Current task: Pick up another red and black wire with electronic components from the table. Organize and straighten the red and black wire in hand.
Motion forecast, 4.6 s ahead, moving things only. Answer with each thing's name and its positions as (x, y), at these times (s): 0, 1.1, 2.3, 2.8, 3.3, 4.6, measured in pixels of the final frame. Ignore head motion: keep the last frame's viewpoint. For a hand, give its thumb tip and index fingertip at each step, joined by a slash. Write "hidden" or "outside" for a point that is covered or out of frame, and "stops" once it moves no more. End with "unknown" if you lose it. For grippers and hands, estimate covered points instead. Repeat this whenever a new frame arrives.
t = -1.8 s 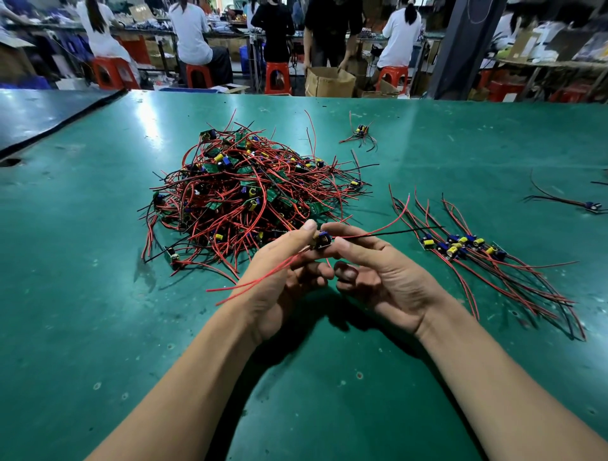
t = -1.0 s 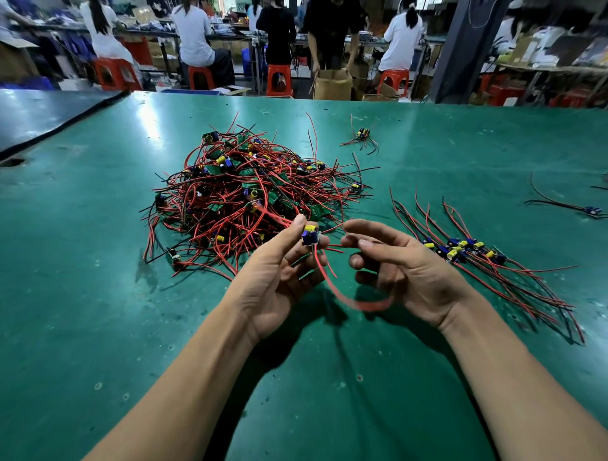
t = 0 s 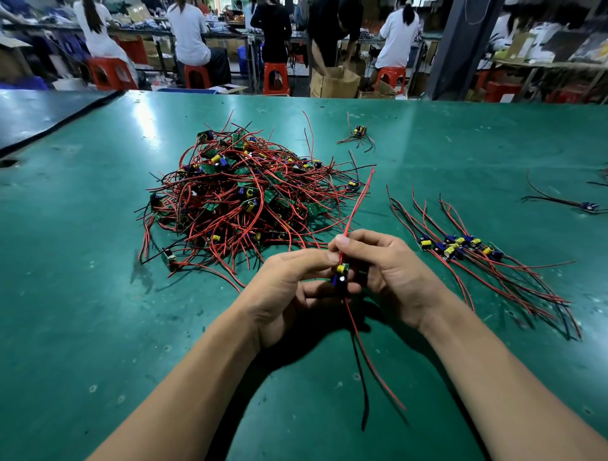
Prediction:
small circuit board with red and black wires: (340, 274) (328, 281) (326, 287) (328, 289) (336, 269) hidden
left hand: (342, 263)/(350, 259) (336, 264)/(337, 273) (335, 277)/(338, 281) (339, 276)/(338, 281) (321, 231)/(338, 257) (324, 250)/(323, 237)
right hand: (336, 243)/(335, 250) (336, 243)/(337, 252) (371, 215)/(360, 226) (361, 229)/(356, 240) (375, 211)/(368, 224) (358, 252)/(358, 247)

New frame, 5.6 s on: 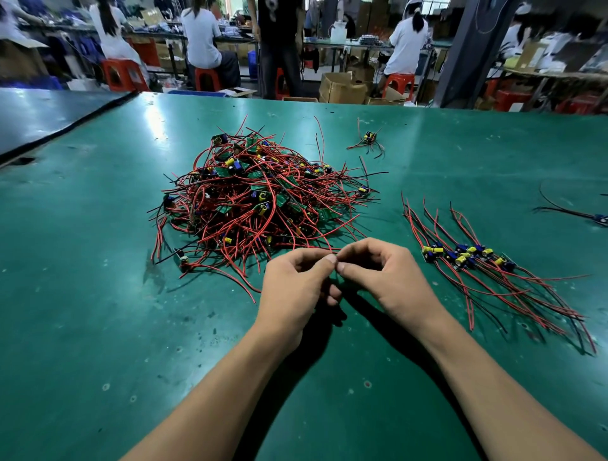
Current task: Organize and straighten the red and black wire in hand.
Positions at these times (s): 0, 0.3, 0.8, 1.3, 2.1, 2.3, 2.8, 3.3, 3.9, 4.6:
small circuit board with red and black wires: hidden hidden (355, 273) (358, 281) (332, 253) (342, 261) (347, 281) (346, 287) (346, 290) (339, 290)
left hand: (333, 258)/(334, 260) (343, 263)/(336, 260) (389, 332)/(394, 324) (358, 273)/(357, 284) (340, 263)/(341, 253) (341, 269)/(356, 256) (352, 263)/(370, 273) (348, 271)/(362, 278) (353, 271)/(366, 282) (344, 273)/(356, 281)
right hand: (337, 269)/(338, 261) (342, 259)/(342, 255) (346, 251)/(346, 247) (343, 280)/(348, 253) (359, 249)/(354, 241) (354, 250)/(344, 242) (344, 257)/(342, 252) (346, 260)/(342, 251) (366, 232)/(369, 240) (388, 226)/(403, 245)

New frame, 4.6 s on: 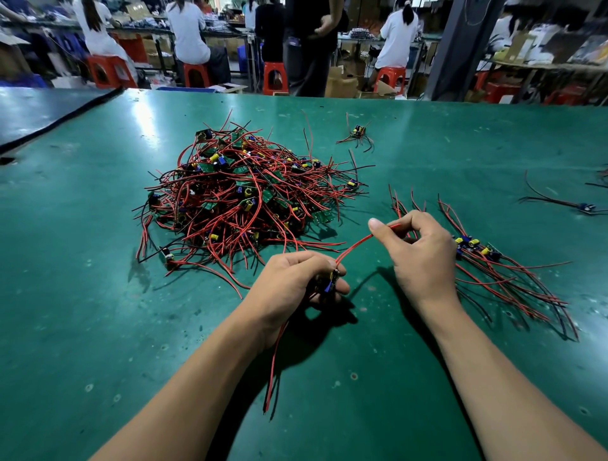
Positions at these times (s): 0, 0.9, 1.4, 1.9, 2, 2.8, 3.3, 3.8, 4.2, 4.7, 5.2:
small circuit board with red and black wires: (327, 283) (328, 286) (331, 289) (332, 290) (330, 289) (322, 244) (321, 226) (340, 253) (334, 277) (329, 284) (331, 287)
left hand: (331, 266)/(343, 274) (334, 269)/(345, 277) (340, 274)/(349, 280) (342, 271)/(348, 280) (338, 269)/(347, 278) (320, 242)/(325, 233) (320, 235)/(312, 224) (333, 240)/(340, 251) (342, 269)/(341, 270) (335, 267)/(351, 266) (340, 272)/(337, 273)
right hand: (375, 218)/(390, 237) (357, 230)/(350, 240) (389, 215)/(387, 223) (392, 212)/(381, 214) (391, 211)/(381, 215) (333, 255)/(337, 247) (335, 227)/(327, 245) (342, 244)/(348, 254) (332, 250)/(336, 256) (332, 258)/(324, 255) (327, 251)/(330, 248)

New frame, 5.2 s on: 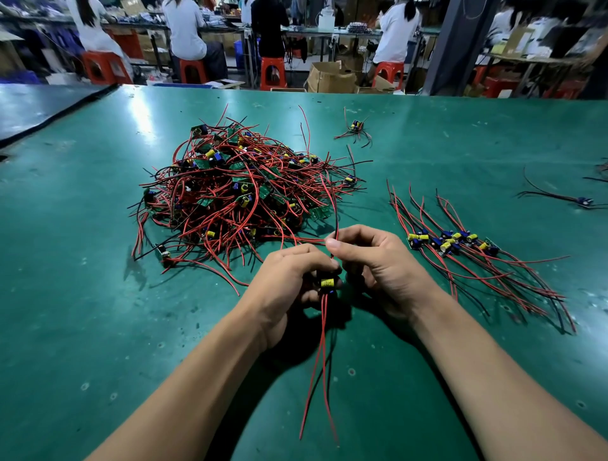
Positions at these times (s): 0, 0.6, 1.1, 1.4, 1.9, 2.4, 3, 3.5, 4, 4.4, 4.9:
small circuit board with red and black wires: (327, 283) (331, 294) (330, 296) (333, 296) (327, 289) (331, 274) (335, 259) (330, 251) (323, 250) (312, 248) (320, 252)
left hand: (337, 268)/(333, 269) (347, 279)/(344, 282) (344, 284)/(343, 287) (344, 279)/(346, 283) (338, 272)/(342, 277) (322, 238)/(342, 255) (332, 259)/(337, 242) (323, 243)/(331, 232) (326, 251)/(327, 238) (320, 255)/(318, 240) (331, 270)/(329, 246)
right hand: (323, 247)/(326, 244) (355, 220)/(372, 225) (377, 209)/(392, 223) (347, 222)/(346, 232) (336, 239)/(333, 251) (354, 220)/(343, 233) (375, 200)/(358, 217) (382, 188)/(382, 228) (315, 268)/(343, 285) (342, 263)/(335, 246) (333, 247)/(337, 243)

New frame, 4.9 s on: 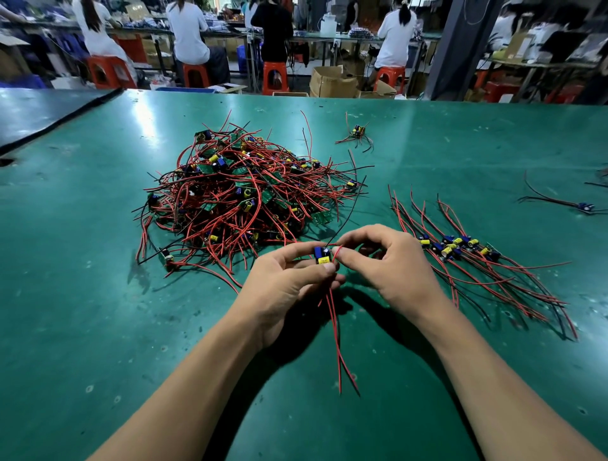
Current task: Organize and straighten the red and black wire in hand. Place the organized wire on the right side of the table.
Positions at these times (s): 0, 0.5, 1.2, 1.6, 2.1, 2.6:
small circuit board with red and black wires: (323, 257) (322, 244) (290, 228) (285, 227) (378, 179) (375, 144)
left hand: (334, 275)/(331, 251) (329, 259)/(325, 231) (302, 235)/(292, 218) (296, 230)/(285, 219) (316, 249)/(322, 252) (308, 246)/(317, 247)
right hand: (336, 252)/(340, 248) (334, 243)/(330, 229) (328, 254)/(321, 251) (332, 248)/(323, 258) (384, 217)/(370, 221) (383, 135)/(376, 139)

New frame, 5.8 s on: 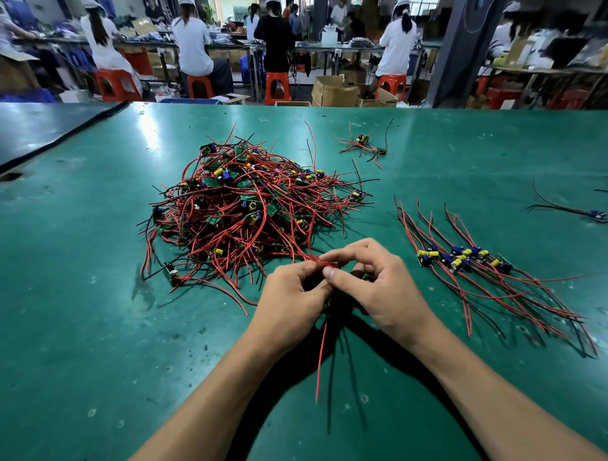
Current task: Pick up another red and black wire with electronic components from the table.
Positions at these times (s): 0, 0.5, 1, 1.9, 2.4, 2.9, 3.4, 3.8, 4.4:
small circuit board with red and black wires: (329, 297) (335, 280) (335, 286) (330, 297) (330, 295) (330, 297) (331, 300) (332, 302) (335, 305)
left hand: (337, 271)/(348, 271) (339, 271)/(349, 269) (341, 265)/(349, 266) (338, 281)/(345, 289) (338, 272)/(342, 287) (343, 271)/(346, 286) (345, 273)/(350, 288) (346, 275)/(348, 292) (348, 278)/(348, 295)
right hand: (328, 269)/(324, 260) (337, 255)/(337, 256) (332, 263)/(329, 257) (366, 241)/(354, 245) (338, 258)/(326, 259) (366, 230)/(358, 243) (375, 224)/(372, 242) (383, 220)/(380, 242) (391, 222)/(392, 238)

